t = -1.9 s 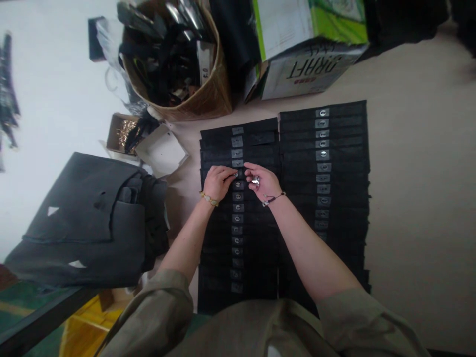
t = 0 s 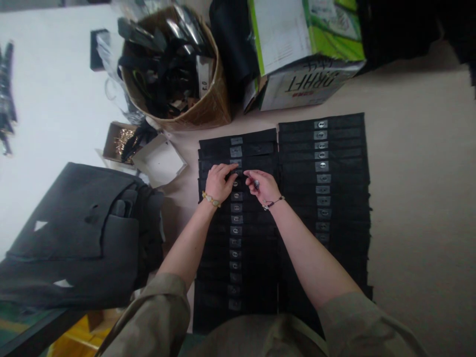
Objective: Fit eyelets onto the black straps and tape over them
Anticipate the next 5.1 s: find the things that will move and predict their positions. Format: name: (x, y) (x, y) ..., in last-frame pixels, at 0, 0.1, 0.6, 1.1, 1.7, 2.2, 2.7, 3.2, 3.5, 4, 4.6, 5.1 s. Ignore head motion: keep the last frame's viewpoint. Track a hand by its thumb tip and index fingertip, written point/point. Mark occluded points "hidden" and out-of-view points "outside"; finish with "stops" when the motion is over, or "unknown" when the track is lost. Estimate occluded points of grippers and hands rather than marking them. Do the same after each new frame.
handful of silver metal eyelets: (256, 184) (256, 182) (256, 167) (255, 168) hidden hidden (260, 150) (256, 153) (255, 155) (258, 153) stops
left hand: (237, 174)/(239, 167) (242, 177)/(243, 168) (236, 164)/(235, 161) (236, 165)/(235, 161) (244, 169)/(245, 160) (241, 151)/(240, 151) (244, 154)/(244, 154) (236, 148)/(237, 148) (239, 144)/(243, 139) (234, 138)/(235, 139) stops
right hand: (246, 170)/(245, 174) (244, 171)/(244, 175) (250, 163)/(249, 156) (249, 166)/(248, 158) (241, 162)/(241, 163) (239, 147)/(242, 150) (255, 142)/(255, 135) (248, 138)/(247, 141) (246, 143)/(245, 141) (250, 141)/(248, 139) (253, 142)/(251, 137) (254, 143)/(252, 137)

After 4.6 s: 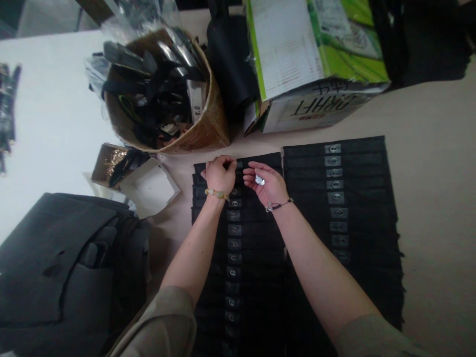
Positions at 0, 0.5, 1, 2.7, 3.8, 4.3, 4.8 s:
handful of silver metal eyelets: (260, 180) (260, 181) (260, 180) outside hidden hidden hidden
left hand: (234, 162)/(234, 161) (234, 163)/(234, 164) (240, 169)/(239, 165) outside unknown
right hand: (253, 169)/(250, 164) (254, 170)/(251, 164) (255, 169)/(253, 163) outside unknown

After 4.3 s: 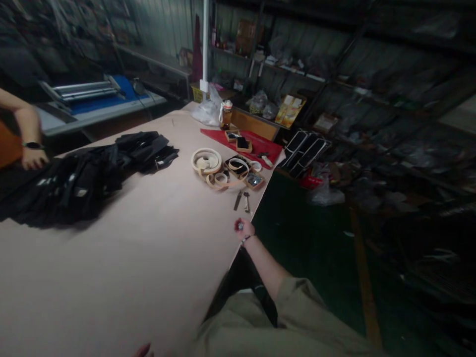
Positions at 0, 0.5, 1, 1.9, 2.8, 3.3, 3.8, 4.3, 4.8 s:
handful of silver metal eyelets: (240, 226) (257, 176) hidden hidden hidden hidden hidden hidden hidden
white-handled metal tool with two prongs: (247, 201) (247, 201) (246, 202) outside outside outside outside outside outside
right hand: (237, 216)/(241, 219) (256, 169)/(255, 169) (252, 197)/(251, 200) outside outside outside outside outside outside

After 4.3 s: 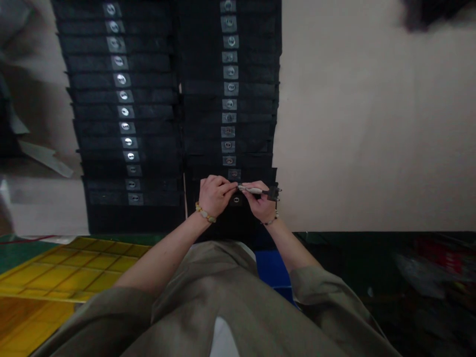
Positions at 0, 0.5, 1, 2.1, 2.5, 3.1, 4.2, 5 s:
white-handled metal tool with two prongs: (261, 191) (250, 190) (247, 201) (232, 179) (249, 175) (252, 159) (253, 141) (214, 146)
left hand: (236, 188)/(236, 186) (230, 188)/(230, 179) (228, 190)/(229, 182) (227, 174)/(226, 167) (227, 167)/(228, 162) (228, 160)/(229, 160) (228, 143)/(230, 143) (219, 144)/(221, 137)
right hand: (245, 190)/(245, 188) (237, 189)/(235, 187) (236, 191)/(232, 189) (233, 173)/(229, 173) (236, 173)/(233, 172) (234, 161)/(232, 159) (237, 145)/(235, 141) (226, 143)/(221, 144)

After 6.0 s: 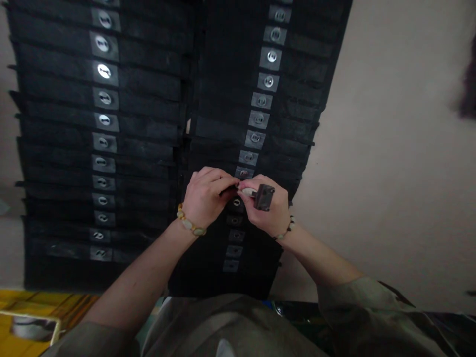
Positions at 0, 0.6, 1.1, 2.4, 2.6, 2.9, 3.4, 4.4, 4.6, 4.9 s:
white-handled metal tool with two prongs: (258, 195) (239, 209) (288, 183) (297, 158) (282, 158) (249, 163) (327, 178) (275, 227) (257, 247) (306, 264)
left hand: (234, 187)/(237, 182) (230, 189)/(233, 176) (244, 173)/(246, 171) (247, 158)/(250, 156) (242, 158)/(245, 147) (238, 160)/(242, 141) (229, 164)/(233, 148) (194, 240)/(195, 240) (194, 245)/(194, 244) (208, 217)/(212, 214)
right hand: (243, 192)/(239, 190) (239, 195)/(233, 194) (257, 178)/(254, 175) (261, 159)/(260, 156) (255, 158)/(251, 156) (248, 156)/(242, 156) (265, 161)/(264, 155) (242, 221)/(241, 217) (239, 235)/(236, 232) (259, 229)/(262, 229)

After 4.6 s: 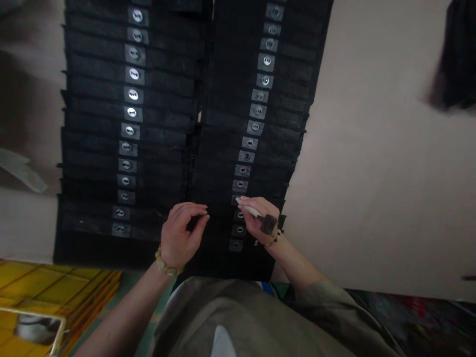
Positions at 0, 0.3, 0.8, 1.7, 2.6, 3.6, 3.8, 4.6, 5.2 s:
white-handled metal tool with two prongs: (260, 218) (301, 219) (304, 115) (249, 132) (289, 108) (310, 75) (307, 78) (273, 101) (309, 64)
left hand: (205, 216)/(205, 216) (218, 190)/(222, 188) (256, 129)/(258, 126) (249, 127)/(251, 115) (256, 107)/(260, 106) (262, 92)/(265, 93) (260, 91)/(264, 92) (259, 88)/(262, 82) (267, 75)/(270, 73)
right hand: (244, 210)/(242, 206) (262, 196)/(264, 193) (273, 122)/(274, 120) (258, 123)/(251, 126) (266, 104)/(262, 105) (279, 83)/(277, 79) (272, 86)/(269, 85) (270, 89)/(262, 89) (278, 71)/(273, 71)

